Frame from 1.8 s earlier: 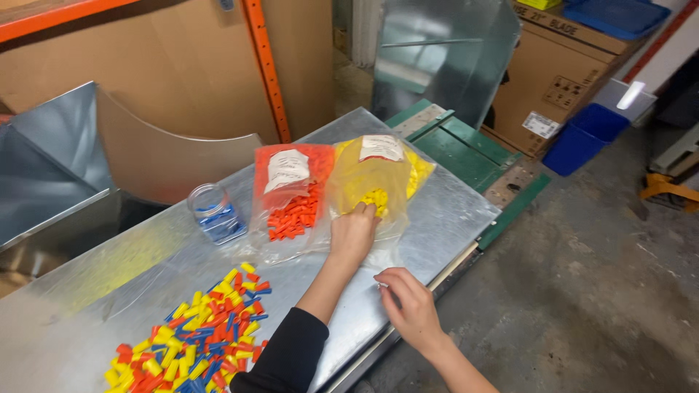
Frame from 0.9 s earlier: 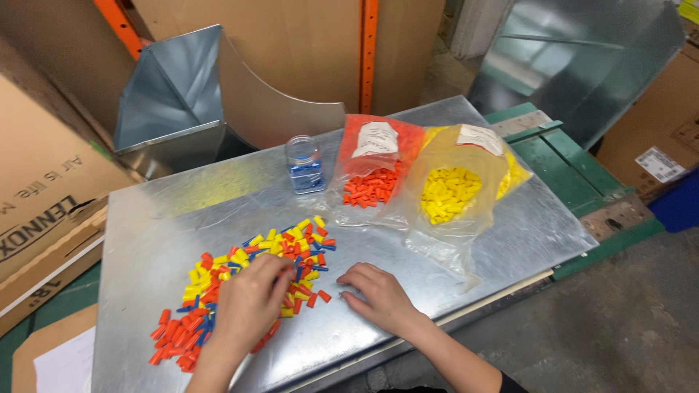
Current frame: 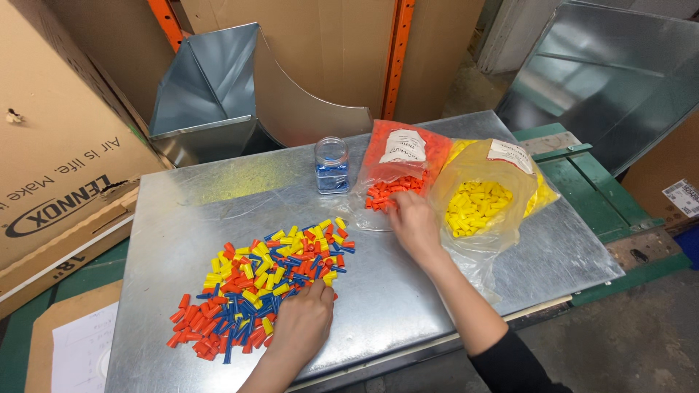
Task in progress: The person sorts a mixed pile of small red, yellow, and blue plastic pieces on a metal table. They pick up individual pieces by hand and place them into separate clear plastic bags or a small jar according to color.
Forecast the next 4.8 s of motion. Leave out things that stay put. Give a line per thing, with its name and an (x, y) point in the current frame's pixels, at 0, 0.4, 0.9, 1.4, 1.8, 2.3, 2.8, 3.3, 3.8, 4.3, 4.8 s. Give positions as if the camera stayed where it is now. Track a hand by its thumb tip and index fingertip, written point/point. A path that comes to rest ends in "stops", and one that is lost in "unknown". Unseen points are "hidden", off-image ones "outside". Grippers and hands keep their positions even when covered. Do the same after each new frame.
red wire nut: (334, 296) (337, 284) (384, 194) hidden hidden hidden hidden hidden hidden hidden hidden
yellow wire nut: hidden hidden hidden hidden hidden hidden (319, 293) (330, 293) (366, 277) (474, 221) hidden
left hand: (323, 305)/(326, 299) (336, 288)/(329, 288) (385, 201)/(384, 196) (403, 190)/(397, 182) (369, 222)/(363, 221) (283, 287)/(285, 284) (285, 319)/(285, 310) (316, 312)/(316, 299) (322, 300)/(320, 288) (325, 294)/(322, 287) (355, 262)/(354, 253)
right hand: (389, 210)/(389, 205) (406, 192)/(406, 188) (411, 213)/(407, 205) (435, 243)/(429, 236) (402, 253)/(399, 245) (341, 286)/(335, 275) (327, 297)/(327, 285) (331, 300)/(337, 290) (368, 287)/(370, 278) (471, 225)/(479, 220) (407, 276)/(408, 262)

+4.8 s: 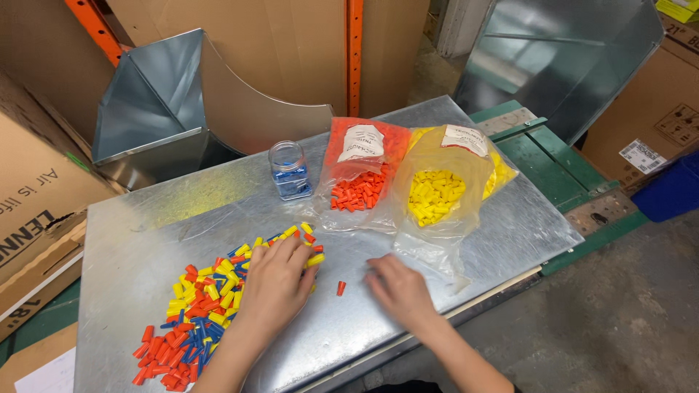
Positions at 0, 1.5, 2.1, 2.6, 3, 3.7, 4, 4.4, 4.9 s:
red wire nut: (341, 288) (354, 272) hidden hidden hidden hidden hidden hidden hidden
red wire nut: hidden hidden hidden (307, 268) (307, 268) (311, 256) (312, 251) (334, 198) hidden
left hand: (315, 267)/(312, 258) (341, 226)/(341, 224) (279, 260)/(283, 258) (292, 281)/(294, 274) (307, 272)/(313, 259) (316, 268)/(316, 259) (316, 256)/(314, 251) (335, 205)/(337, 199) (352, 176)/(349, 173)
right hand: (372, 273)/(372, 258) (351, 274)/(357, 271) (370, 179)/(372, 174) (333, 234)/(326, 228) (318, 255)/(320, 249) (363, 190)/(364, 185) (367, 184)/(370, 177) (350, 249)/(348, 243) (343, 280)/(338, 274)

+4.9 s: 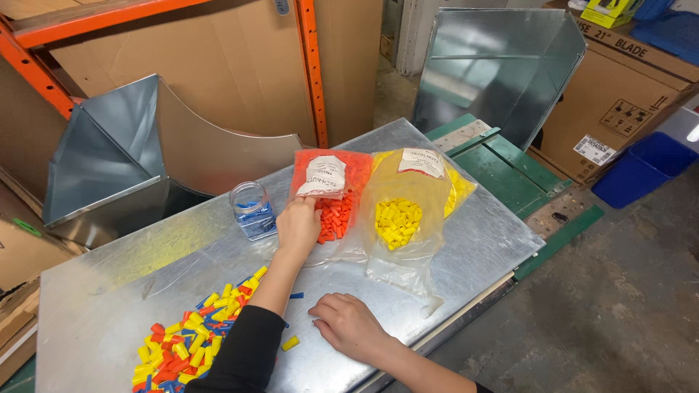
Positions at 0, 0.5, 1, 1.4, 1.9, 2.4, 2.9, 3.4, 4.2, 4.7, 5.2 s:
blue plastic anchor: hidden hidden hidden hidden (272, 329) (289, 291) (238, 193) hidden hidden hidden hidden
blue plastic anchor: (296, 296) (296, 296) (296, 296) (296, 296) (296, 296) (296, 296) (296, 296) (281, 299) (251, 197) hidden hidden
yellow wire nut: (291, 343) (291, 343) (291, 343) (291, 343) (291, 343) (293, 342) (270, 338) (225, 322) (233, 268) (273, 253) (393, 242)
left hand: (317, 210)/(314, 207) (302, 244)/(305, 242) (243, 312)/(249, 300) (220, 353)/(223, 336) (259, 355)/(256, 339) (287, 354)/(281, 348) (265, 349)/(261, 344) (222, 332)/(218, 322) (232, 279)/(228, 267) (273, 263)/(269, 251) (392, 250)/(390, 244)
right hand: (316, 320)/(311, 314) (321, 298)/(313, 292) (288, 292)/(280, 286) (269, 341)/(263, 327) (281, 330)/(273, 328) (289, 288)/(280, 287) (244, 193)/(239, 192) (282, 300)/(279, 293) (246, 200)/(245, 194) (297, 243)/(289, 237) (407, 300)/(399, 298)

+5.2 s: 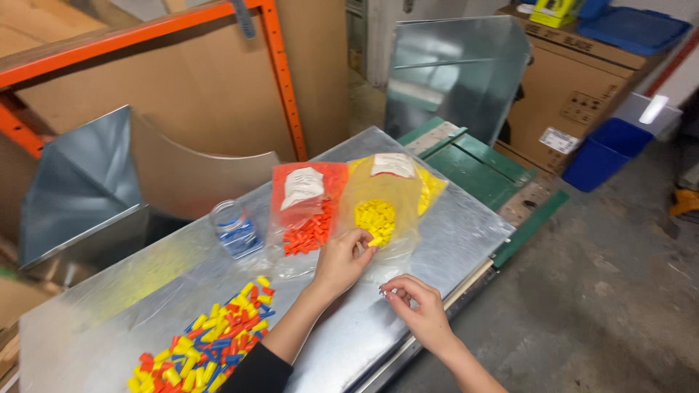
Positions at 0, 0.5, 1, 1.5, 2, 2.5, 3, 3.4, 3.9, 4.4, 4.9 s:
blue plastic anchor: hidden hidden hidden hidden hidden (261, 315) (279, 309) (231, 223) (222, 224) hidden hidden
blue plastic anchor: hidden hidden hidden hidden hidden hidden hidden hidden (212, 263) (223, 213) hidden
left hand: (372, 250)/(369, 244) (378, 219)/(378, 209) (368, 248)/(366, 249) (313, 264)/(315, 263) (226, 324)/(232, 316) (227, 371)/(226, 365) (251, 318)/(256, 305) (254, 316)/(260, 304) (219, 270)/(217, 264) (221, 219)/(220, 214) (214, 227)/(219, 226)
right hand: (390, 294)/(382, 293) (427, 299)/(420, 297) (421, 282)/(414, 278) (364, 278)/(361, 269) (294, 300)/(288, 290) (265, 320)/(254, 314) (283, 316)/(281, 308) (236, 228)/(232, 219) (227, 224)/(221, 217) (284, 229)/(277, 220) (303, 265)/(297, 260)

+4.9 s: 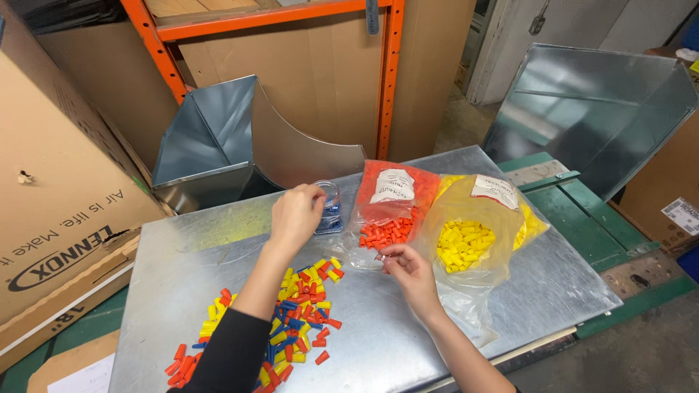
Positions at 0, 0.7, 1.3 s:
red wire nut: hidden (336, 273) (337, 288)
left hand: (320, 199)/(323, 199) (283, 323)/(283, 311) (314, 283)/(316, 275)
right hand: (388, 260)/(383, 253) (344, 283)/(340, 274) (342, 293)/(342, 285)

